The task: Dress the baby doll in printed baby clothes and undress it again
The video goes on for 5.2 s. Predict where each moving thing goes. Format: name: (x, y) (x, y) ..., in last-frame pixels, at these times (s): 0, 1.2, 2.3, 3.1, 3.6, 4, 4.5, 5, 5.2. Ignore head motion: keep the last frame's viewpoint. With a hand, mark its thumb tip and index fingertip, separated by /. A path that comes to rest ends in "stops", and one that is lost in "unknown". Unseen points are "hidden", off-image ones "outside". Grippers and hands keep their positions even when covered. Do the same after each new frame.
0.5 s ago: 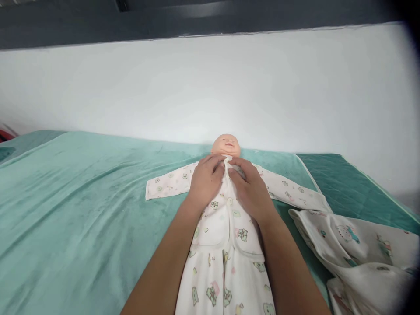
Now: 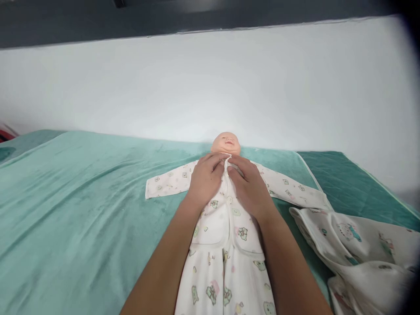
left hand: (221, 162)/(234, 157) (227, 175)/(230, 176) (231, 173)/(234, 181) (233, 205)/(231, 206) (234, 203)/(232, 203) (234, 205)/(230, 206) (235, 205)/(228, 209) stops
right hand: (232, 168)/(225, 161) (239, 166)/(230, 174) (243, 160)/(238, 174) (238, 192)/(236, 209) (240, 190)/(237, 204) (238, 193)/(237, 210) (239, 192)/(235, 206) (235, 202)/(233, 204) (237, 201)/(234, 204)

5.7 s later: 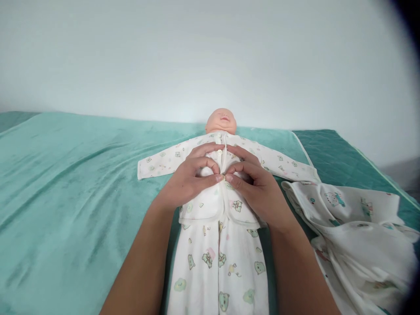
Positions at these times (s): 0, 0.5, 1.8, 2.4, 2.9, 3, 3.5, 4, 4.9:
printed button-up baby top: (222, 177) (222, 176) (223, 176) (219, 177) (207, 182) (205, 182) (181, 179) (180, 185) (174, 192)
left hand: (226, 175)/(221, 181) (225, 175)/(220, 181) (226, 175)/(224, 166) (222, 166)/(209, 176) (203, 161)/(202, 155) (201, 160)/(200, 157) (177, 151)/(177, 143) (186, 148)/(190, 142) (183, 150)/(196, 141)
right hand: (228, 175)/(226, 178) (227, 175)/(228, 176) (224, 180)/(228, 173) (265, 157)/(268, 162) (250, 166)/(247, 153) (251, 167)/(247, 153) (246, 158)/(248, 152) (237, 139)/(234, 138) (246, 151)/(226, 135)

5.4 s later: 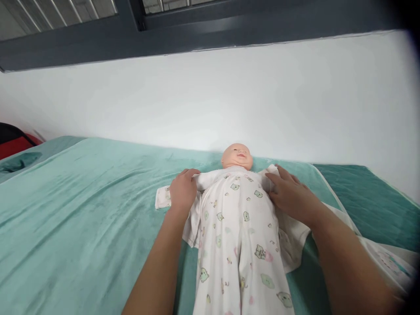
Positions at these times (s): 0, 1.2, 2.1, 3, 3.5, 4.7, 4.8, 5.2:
baby doll: (236, 170) (236, 170) (236, 170) (236, 173) (250, 169) (234, 171) (234, 171) (230, 169)
printed button-up baby top: (192, 220) (192, 223) (193, 224) (194, 224) (202, 219) (195, 222) (194, 223) (284, 233)
left hand: (189, 180)/(199, 175) (194, 188)/(200, 177) (190, 187)/(193, 175) (189, 183)/(191, 178) (181, 185)/(192, 178) (185, 187)/(189, 176) (186, 189)/(192, 174) (262, 195)/(265, 190)

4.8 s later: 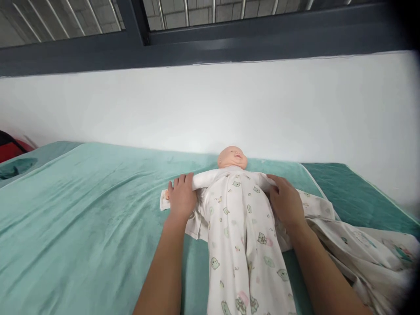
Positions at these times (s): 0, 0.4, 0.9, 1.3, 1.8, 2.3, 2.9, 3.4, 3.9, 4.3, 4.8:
baby doll: (232, 171) (229, 169) (225, 171) (221, 169) (211, 167) (220, 172) (229, 177) stops
printed button-up baby top: (199, 219) (277, 222) (274, 213) (273, 214) (273, 209) (280, 218) stops
printed baby pants: (245, 246) (245, 246) (245, 246) (245, 246) (245, 246) (245, 246) (245, 246) (238, 273) (242, 300) (242, 305) outside
left hand: (190, 188)/(194, 175) (259, 189)/(261, 185) (265, 186)/(266, 182) (271, 193)/(272, 189) (258, 176)/(263, 172) (275, 185)/(276, 179) (222, 181)/(219, 175) (236, 197)/(220, 202) (208, 200)/(203, 215) (209, 229)/(206, 229) (223, 287)/(212, 273)
right hand: (275, 187)/(268, 176) (280, 184)/(277, 182) (286, 183)/(281, 182) (285, 181)/(281, 180) (288, 180)/(286, 179) (314, 179)/(317, 165) (236, 187)/(239, 173) (232, 198)/(241, 199) (264, 220)/(270, 234) (254, 246)/(258, 236) (262, 244)/(265, 244)

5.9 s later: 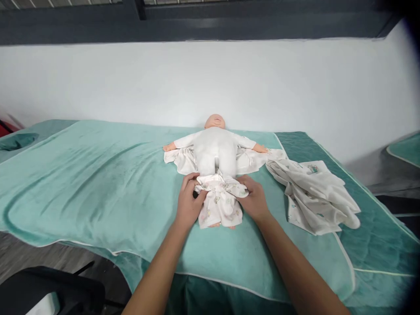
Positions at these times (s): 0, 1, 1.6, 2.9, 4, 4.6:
baby doll: (215, 146) (215, 146) (215, 146) (215, 146) (197, 148) hidden
printed baby pants: (220, 200) (216, 232) hidden hidden (141, 177) (141, 177)
left hand: (203, 190)/(202, 189) (207, 233)/(194, 238) unknown
right hand: (233, 188)/(237, 192) (232, 236)/(232, 215) unknown

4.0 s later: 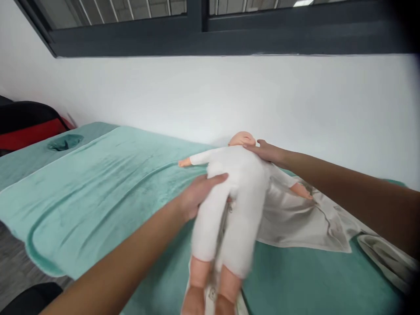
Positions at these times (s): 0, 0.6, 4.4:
baby doll: (238, 175) hidden (198, 186)
printed button-up baby top: (289, 214) (289, 214) outside
right hand: (242, 145)/(256, 143) (228, 149)/(232, 159) outside

